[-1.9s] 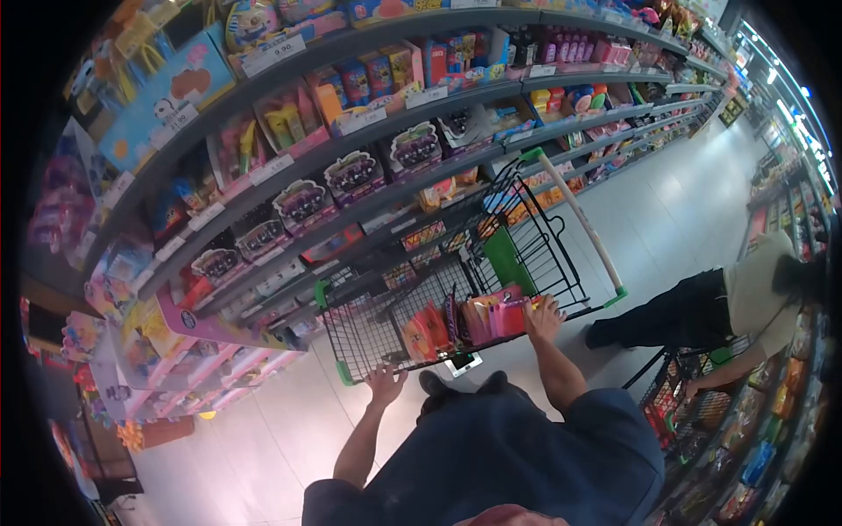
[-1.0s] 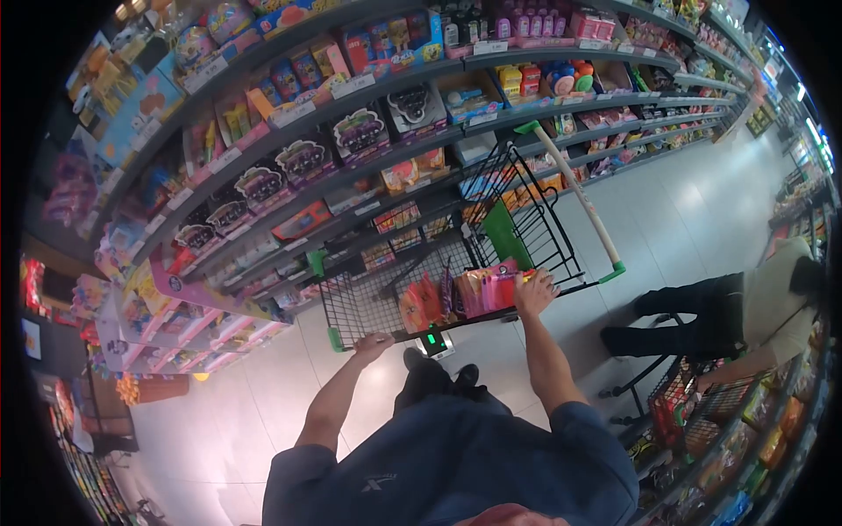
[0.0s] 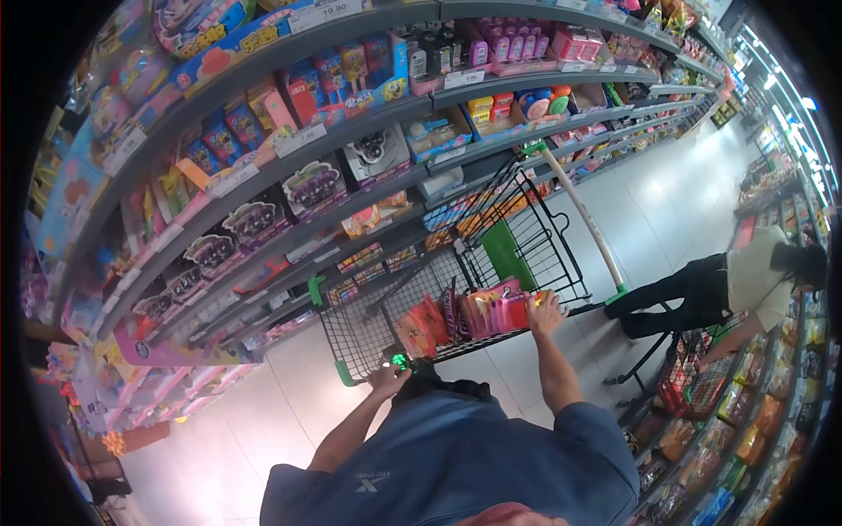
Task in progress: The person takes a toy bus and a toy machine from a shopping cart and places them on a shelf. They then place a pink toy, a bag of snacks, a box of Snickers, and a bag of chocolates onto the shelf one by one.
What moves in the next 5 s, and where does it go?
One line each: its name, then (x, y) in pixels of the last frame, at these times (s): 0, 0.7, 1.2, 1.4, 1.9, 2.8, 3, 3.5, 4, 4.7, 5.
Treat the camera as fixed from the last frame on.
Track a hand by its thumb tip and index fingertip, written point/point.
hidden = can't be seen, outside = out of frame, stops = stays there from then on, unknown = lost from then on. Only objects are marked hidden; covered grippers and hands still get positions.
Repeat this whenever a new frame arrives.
black wire shopping cart with green trim: (458, 276) (477, 259) (502, 256) (512, 254) (527, 245) (536, 225) stops
yellow toy vending machine: (542, 299) (542, 299) (542, 299) (542, 299) (542, 299) (542, 299) (542, 299) (609, 246) (612, 250) (609, 235) (605, 225)
left hand: (411, 372)/(399, 370) (436, 353)/(422, 351) (469, 346)/(455, 345) (484, 341)/(470, 341) (502, 328)/(489, 328) (513, 298)/(497, 296) (513, 298)/(499, 296) (542, 269)/(531, 268) (622, 247)/(610, 236) (618, 231)/(601, 222) (611, 220)/(591, 201)
right hand: (531, 295)/(552, 291) (554, 282)/(569, 279) (580, 270)/(594, 269) (589, 265)/(602, 263) (603, 254)/(615, 253) (605, 242)/(617, 239) (605, 241)/(617, 238) (607, 243)/(617, 240) (620, 246)/(616, 238) (625, 231)/(618, 228) (622, 218)/(612, 211)

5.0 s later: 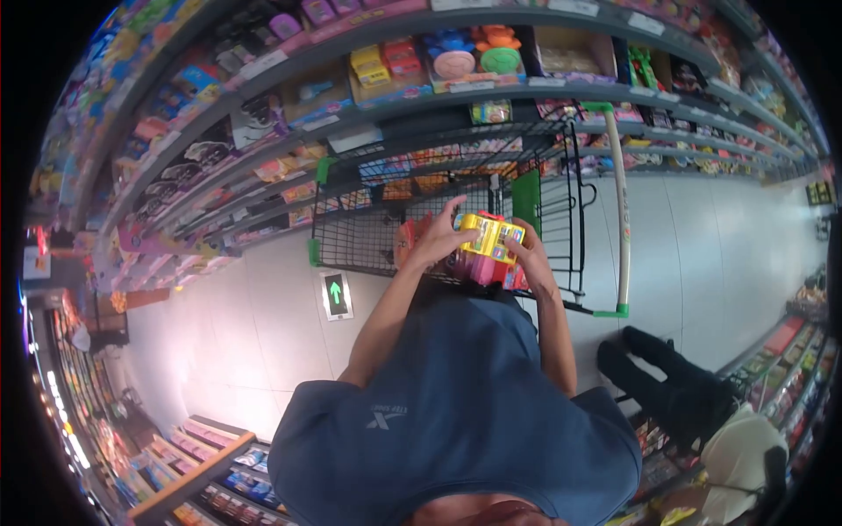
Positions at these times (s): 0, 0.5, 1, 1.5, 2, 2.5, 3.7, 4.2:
yellow toy vending machine: (491, 238) (457, 215) (443, 206) (431, 176) (390, 87) (390, 79) (371, 80) (371, 80)
left hand: (476, 234)/(462, 197) (444, 229)/(433, 202) (422, 219)/(410, 189) (404, 189)/(394, 161) (356, 95)/(345, 75) (361, 94)/(354, 75) (470, 245)/(471, 240) (496, 267)/(488, 243)
right hand: (507, 238)/(511, 222) (457, 228)/(464, 213) (440, 220)/(448, 195) (421, 189)/(426, 152) (370, 90)/(377, 72) (378, 83)/(381, 66) (515, 243)/(518, 232) (520, 266)/(530, 254)

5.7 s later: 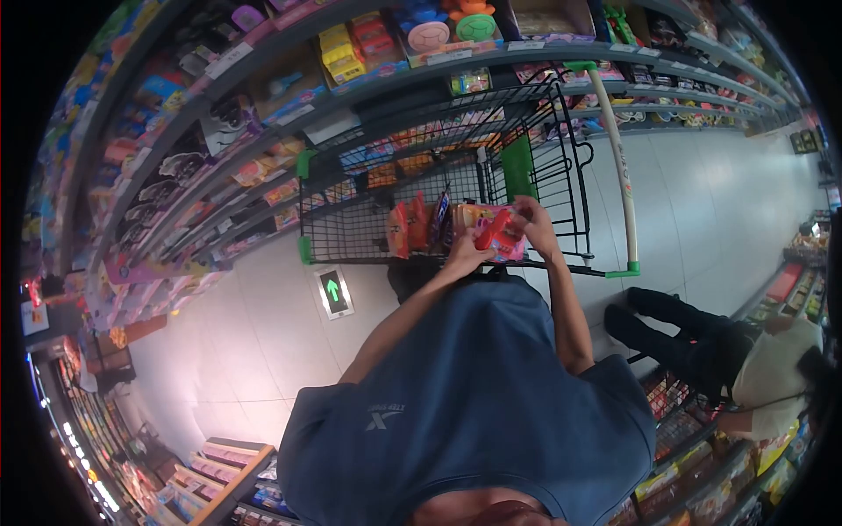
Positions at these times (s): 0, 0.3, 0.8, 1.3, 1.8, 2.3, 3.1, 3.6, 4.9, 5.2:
red toy vending machine: (500, 231) (488, 222) (460, 198) (455, 187) (448, 174) (429, 131) (376, 46) stops
left hand: (494, 251)/(477, 232) (474, 234)/(477, 230) (452, 218)/(451, 205) (436, 203)/(442, 200) (427, 189)/(430, 186) (415, 147)/(411, 134) (383, 65)/(360, 46) (371, 60)/(347, 34) (420, 270)/(411, 258) (424, 271)/(415, 261)
right hand: (512, 216)/(513, 201) (508, 196)/(508, 185) (479, 209)/(483, 185) (474, 193)/(475, 175) (463, 178)/(466, 161) (437, 131)/(441, 118) (384, 45)/(384, 27) (388, 49)/(376, 17) (529, 242)/(533, 236) (534, 245)/(540, 242)

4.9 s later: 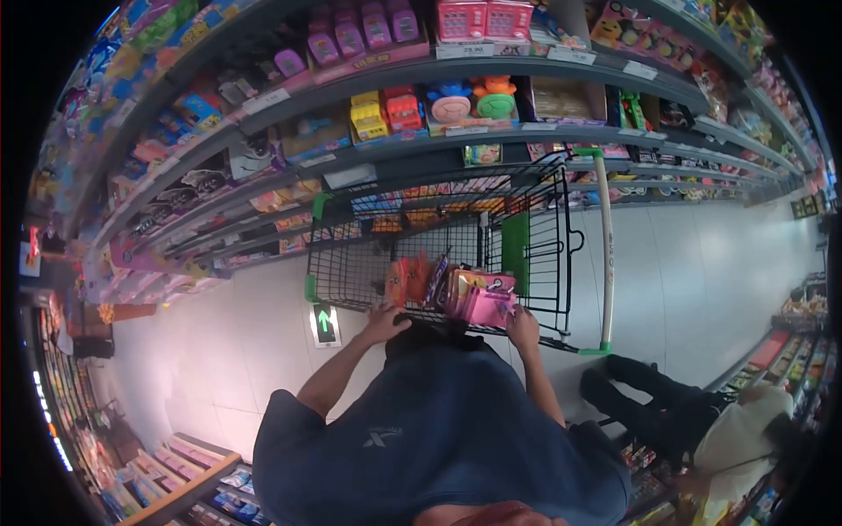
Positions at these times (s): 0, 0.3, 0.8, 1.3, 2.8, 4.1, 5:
black wire shopping cart with green trim: (450, 252) (454, 252) (452, 255) (452, 268) (500, 261) (559, 238) (570, 234)
pink plastic toy: (491, 309) (491, 309) (491, 309) (491, 309) (491, 309) (491, 309) (614, 285)
left hand: (410, 325)/(403, 313) (413, 326)/(406, 315) (414, 330)/(408, 318) (411, 340)/(404, 327) (476, 339)/(465, 327) (557, 299)/(541, 291) (627, 275)/(621, 260)
right hand: (511, 313)/(516, 308) (515, 317)/(521, 314) (503, 321)/(511, 322) (500, 336)/(509, 336) (568, 321)/(571, 325) (629, 288)/(629, 293) (627, 292)/(630, 291)

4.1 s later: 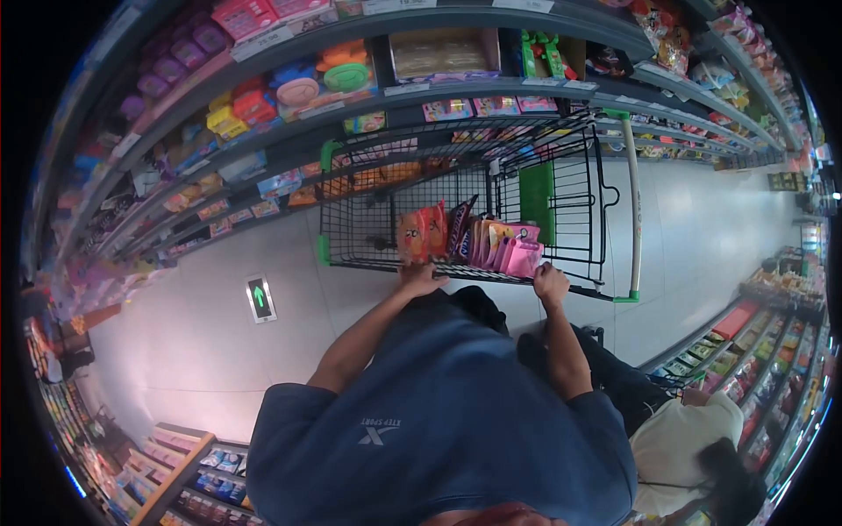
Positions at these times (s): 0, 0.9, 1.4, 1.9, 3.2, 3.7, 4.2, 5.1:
black wire shopping cart with green trim: (467, 204) (483, 196) stops
pink plastic toy: (522, 259) (543, 256) (536, 241) (530, 199) (435, 53) (430, 57) stops
left hand: (448, 281)/(434, 270) (543, 249)/(538, 231) (529, 236)/(522, 222) (525, 204)/(510, 200) (406, 62)/(401, 47) (404, 59)/(387, 40) (407, 53)/(396, 47) (406, 53)/(396, 47)
right hand: (542, 267)/(544, 270) (544, 268)/(549, 266) (553, 254)/(560, 247) (548, 194)/(542, 199) (445, 61)/(449, 51) (444, 66)/(451, 51) stops

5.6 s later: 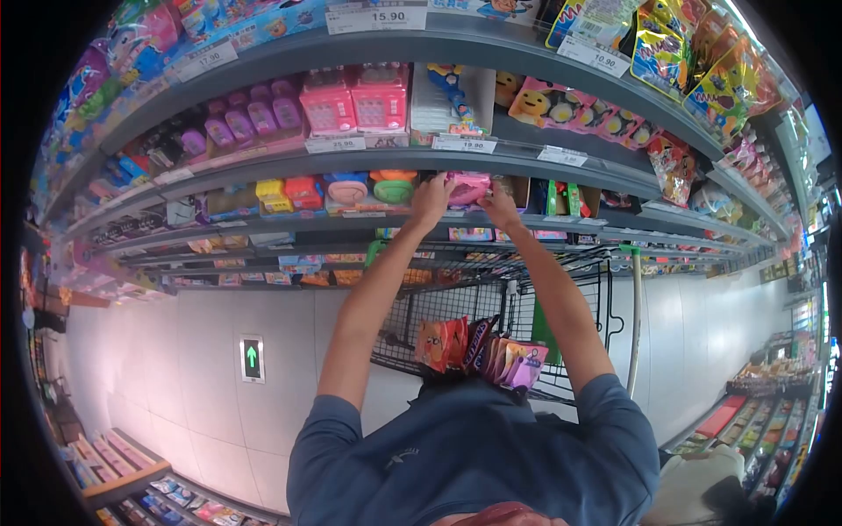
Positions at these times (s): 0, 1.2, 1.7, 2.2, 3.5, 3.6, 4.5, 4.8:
purple plastic toy: (525, 370) (530, 370) (533, 368) (548, 356) (532, 188) (532, 187) (518, 192) (520, 192)
left hand: (455, 181)/(446, 171) (532, 363)/(531, 349) (518, 363)/(514, 358) (540, 348)/(529, 357) (514, 194)/(508, 172) (512, 195)/(508, 176) (505, 186)/(500, 166) (503, 213)/(502, 192)
right hand: (481, 198)/(487, 185) (520, 368)/(521, 365) (549, 367)/(557, 360) (559, 342)/(550, 340) (535, 194)/(536, 178) (535, 195)/(536, 179) (524, 194)/(529, 174) (540, 222)/(551, 204)

